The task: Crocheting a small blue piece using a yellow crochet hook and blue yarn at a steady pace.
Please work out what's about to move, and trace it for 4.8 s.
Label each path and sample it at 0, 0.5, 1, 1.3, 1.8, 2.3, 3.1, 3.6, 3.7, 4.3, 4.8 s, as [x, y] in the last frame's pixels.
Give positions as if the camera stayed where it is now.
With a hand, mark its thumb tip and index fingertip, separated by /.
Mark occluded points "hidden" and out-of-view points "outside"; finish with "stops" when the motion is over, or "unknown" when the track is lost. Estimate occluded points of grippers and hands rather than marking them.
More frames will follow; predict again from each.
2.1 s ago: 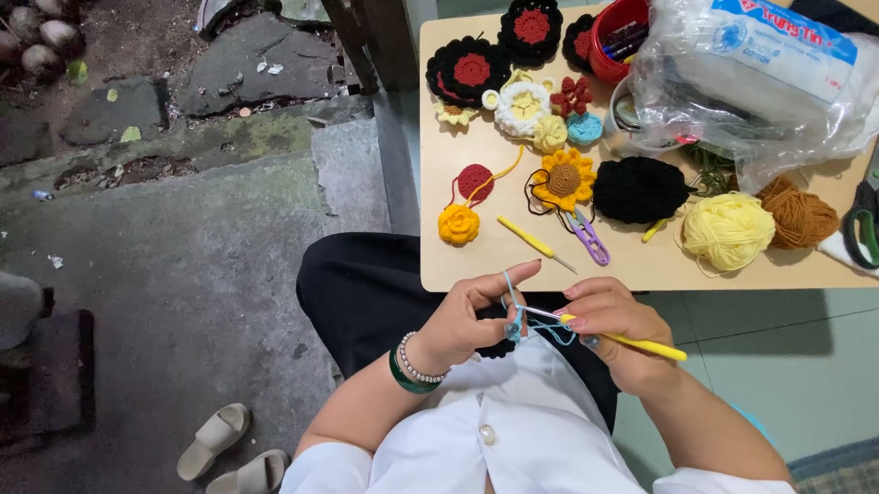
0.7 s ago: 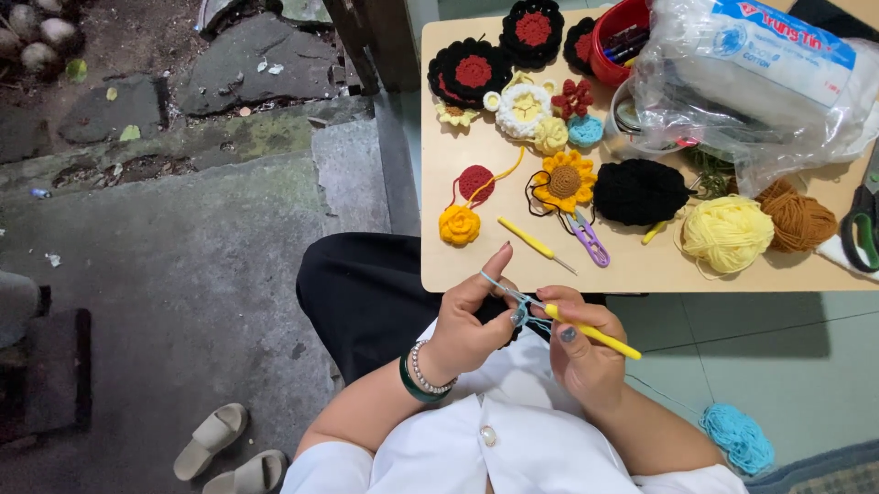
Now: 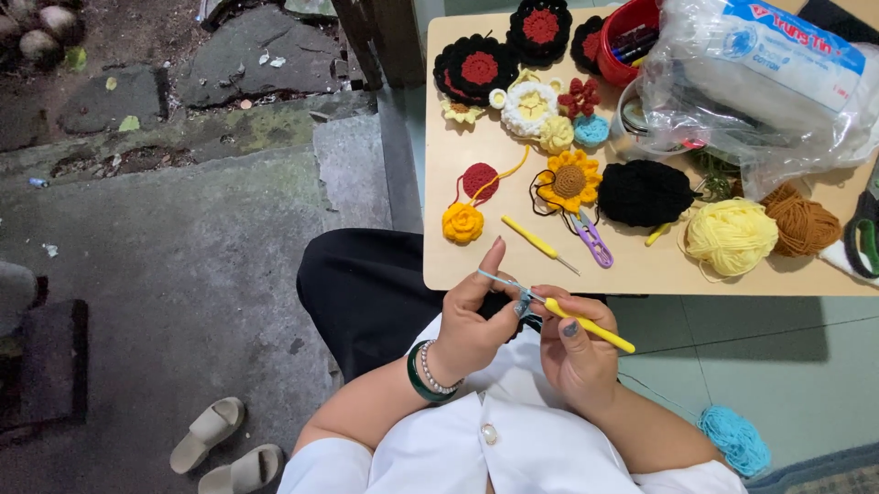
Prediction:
yellow crochet hook: [578, 320] [603, 327] [621, 331] [595, 318] [583, 311] [601, 325] [609, 310] [576, 339] [589, 315] [592, 291] [593, 310]
small blue and black crochet piece: [519, 307] [506, 331] [502, 340] [520, 321] [521, 301] [509, 329] [514, 341] [519, 315] [518, 313] [517, 325] [516, 320]
left hand: [519, 301]/[501, 246] [513, 320]/[518, 254] [508, 331]/[535, 272] [516, 321]/[527, 255] [517, 302]/[510, 248] [515, 318]/[525, 256] [513, 333]/[546, 283] [520, 316]/[538, 263] [519, 317]/[539, 256] [508, 339]/[539, 270] [507, 323]/[530, 270]
right hand: [566, 320]/[561, 304] [587, 329]/[574, 324] [603, 334]/[585, 332] [586, 322]/[570, 313] [572, 307]/[565, 292] [581, 322]/[574, 318] [606, 319]/[589, 317] [552, 327]/[547, 321] [569, 313]/[566, 305] [578, 298]/[574, 292] [565, 320]/[555, 312]

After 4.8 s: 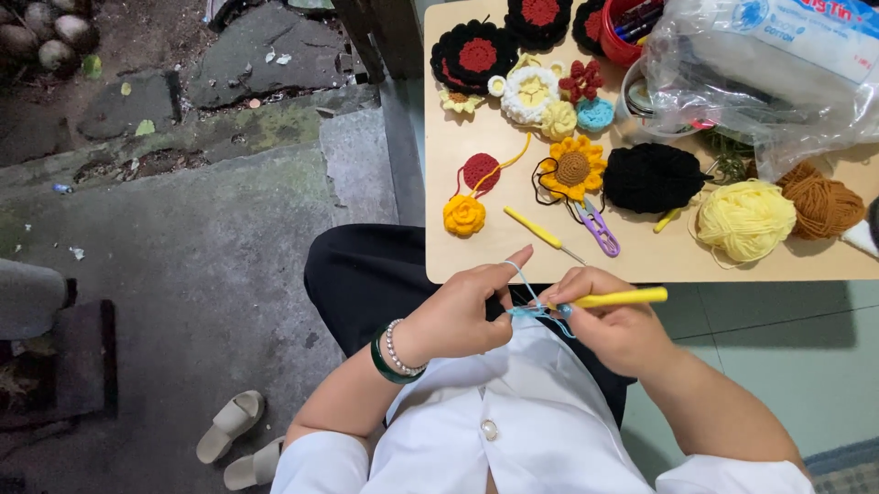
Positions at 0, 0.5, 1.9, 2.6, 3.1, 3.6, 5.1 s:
yellow crochet hook: [593, 301] [546, 339] [581, 285] [578, 319] [571, 289] [563, 282] [609, 335]
small blue and black crochet piece: [514, 313] [524, 300] [518, 291] [513, 300] [512, 302] [516, 269] [509, 333]
left hand: [505, 316]/[527, 261] [520, 301]/[528, 245] [520, 300]/[535, 258] [526, 312]/[518, 306] [512, 306]/[526, 263] [510, 270]/[491, 222] [512, 339]/[538, 295]
right hand: [565, 311]/[555, 303] [532, 317]/[524, 313] [578, 282]/[566, 277] [543, 316]/[543, 306] [560, 291]/[551, 283] [552, 280]/[547, 265] [586, 340]/[571, 343]

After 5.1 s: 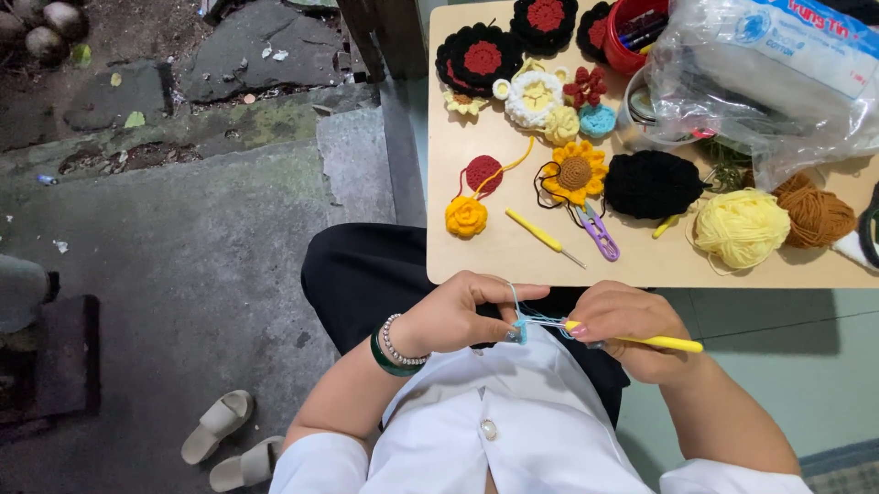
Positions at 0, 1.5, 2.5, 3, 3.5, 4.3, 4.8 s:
yellow crochet hook: [613, 335] [585, 289] [583, 279] [562, 280] [597, 308] [581, 300] [578, 294]
small blue and black crochet piece: [511, 332] [523, 288] [523, 287] [516, 275] [508, 307] [519, 293] [511, 290]
left hand: [514, 338]/[541, 295] [512, 291]/[510, 227] [522, 285]/[502, 220] [515, 274]/[481, 225] [517, 303]/[511, 234] [509, 290]/[491, 225] [513, 285]/[490, 220]
right hand: [589, 339]/[575, 342] [562, 283]/[567, 276] [568, 274]/[567, 267] [559, 278]/[554, 265] [574, 309]/[566, 305] [562, 297]/[557, 291] [560, 291]/[556, 284]

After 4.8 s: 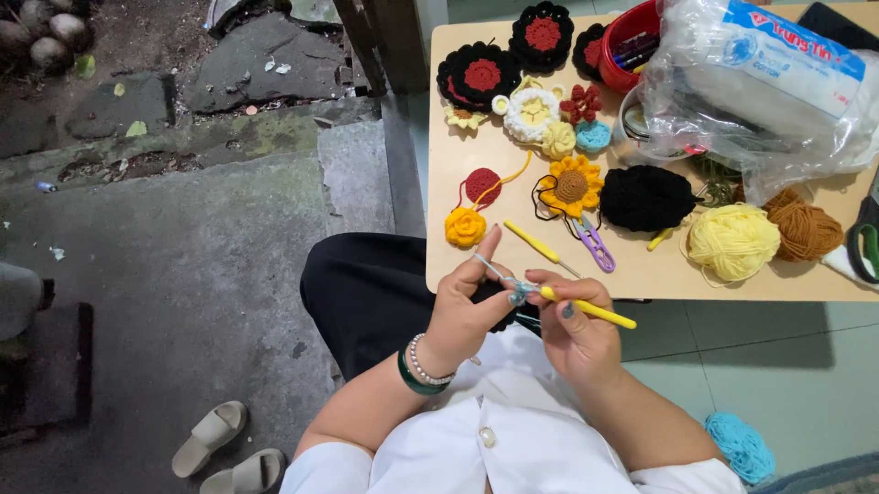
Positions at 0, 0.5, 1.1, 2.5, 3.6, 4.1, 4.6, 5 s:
yellow crochet hook: [578, 305] [603, 319] [608, 336] [593, 317] [618, 324] [614, 308] [584, 302] [583, 295]
small blue and black crochet piece: [512, 301] [506, 326] [502, 345] [523, 318] [510, 341] [510, 351] [522, 318] [507, 318]
left hand: [514, 295]/[492, 231] [514, 322]/[517, 250] [513, 340]/[537, 275] [521, 312]/[528, 257] [512, 335]/[538, 273] [512, 345]/[552, 295] [526, 321]/[540, 257] [500, 333]/[522, 254]
right hand: [561, 302]/[557, 294] [581, 320]/[571, 315] [582, 339]/[567, 334] [581, 315]/[575, 307] [595, 325]/[586, 320] [605, 311]/[590, 315] [570, 304]/[569, 297] [570, 297]/[568, 291]

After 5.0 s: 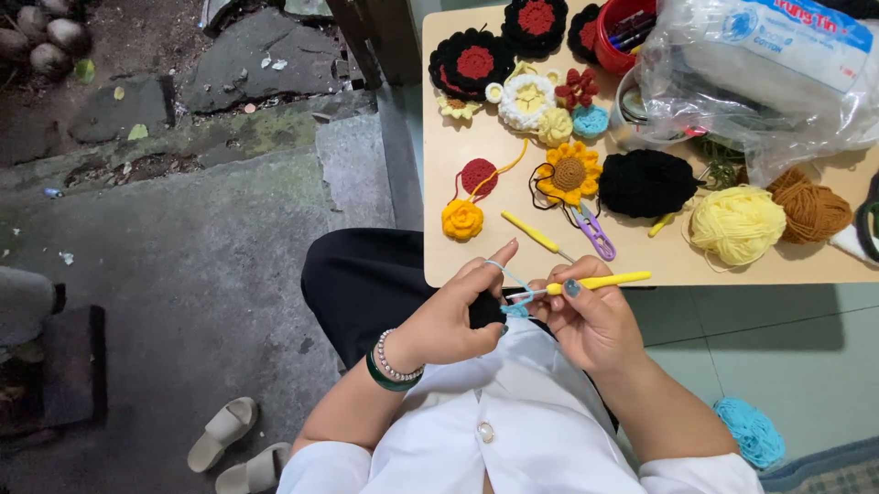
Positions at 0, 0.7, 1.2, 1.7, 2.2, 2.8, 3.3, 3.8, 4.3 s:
yellow crochet hook: [581, 284] [593, 306] [577, 353] [539, 375] [561, 388] [590, 297] [580, 310] [566, 290] [586, 309]
small blue and black crochet piece: [503, 310] [508, 313] [516, 310] [512, 321] [510, 314] [519, 309] [515, 306] [512, 277] [519, 284]
left hand: [496, 325]/[516, 244] [496, 320]/[522, 244] [503, 315]/[497, 298] [509, 328]/[531, 263] [496, 325]/[532, 261] [503, 315]/[536, 283] [520, 302]/[531, 278] [515, 272]/[497, 232] [525, 286]/[508, 231]
right hand: [567, 287]/[566, 280] [562, 315]/[560, 306] [555, 336]/[542, 320] [519, 339]/[525, 342] [535, 359]/[539, 365] [577, 297]/[570, 290] [566, 306]/[559, 300] [554, 286]/[547, 277] [560, 308]/[558, 300]

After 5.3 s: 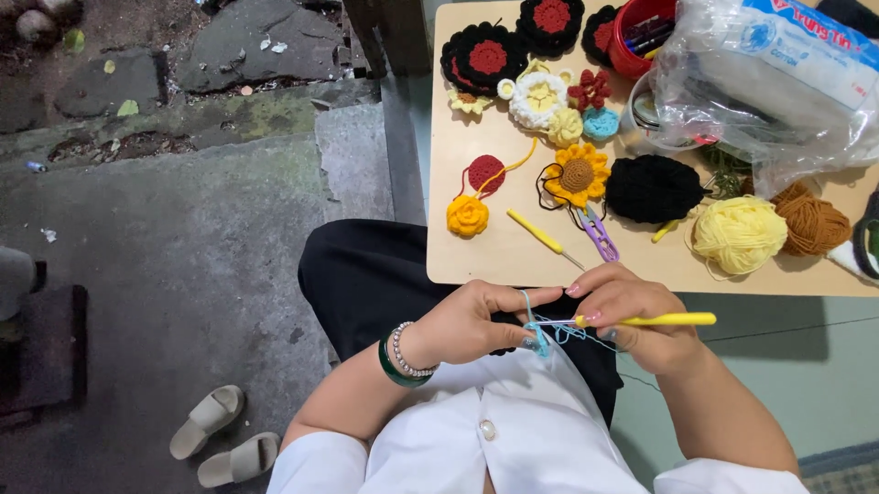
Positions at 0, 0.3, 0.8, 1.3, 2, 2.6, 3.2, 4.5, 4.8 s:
yellow crochet hook: [626, 320] [606, 305] [579, 300] [592, 304] [603, 325] [586, 303] [584, 301] [552, 287] [551, 276]
small blue and black crochet piece: [529, 338] [530, 332] [525, 314] [513, 339] [504, 355] [525, 325] [520, 317] [507, 310] [503, 301]
left hand: [537, 344]/[554, 296] [540, 334]/[554, 281] [533, 318]/[539, 277] [532, 335]/[545, 282] [524, 360]/[552, 305] [524, 327]/[538, 315] [514, 273]/[535, 247] [511, 255]/[533, 248] [509, 253]/[531, 247]
right hand: [603, 329]/[588, 327] [593, 309]/[580, 304] [567, 297]/[563, 293] [578, 304]/[569, 299] [584, 336]/[570, 334] [571, 308]/[564, 302] [562, 292]/[565, 290] [537, 285]/[539, 282] [531, 272]/[535, 271]

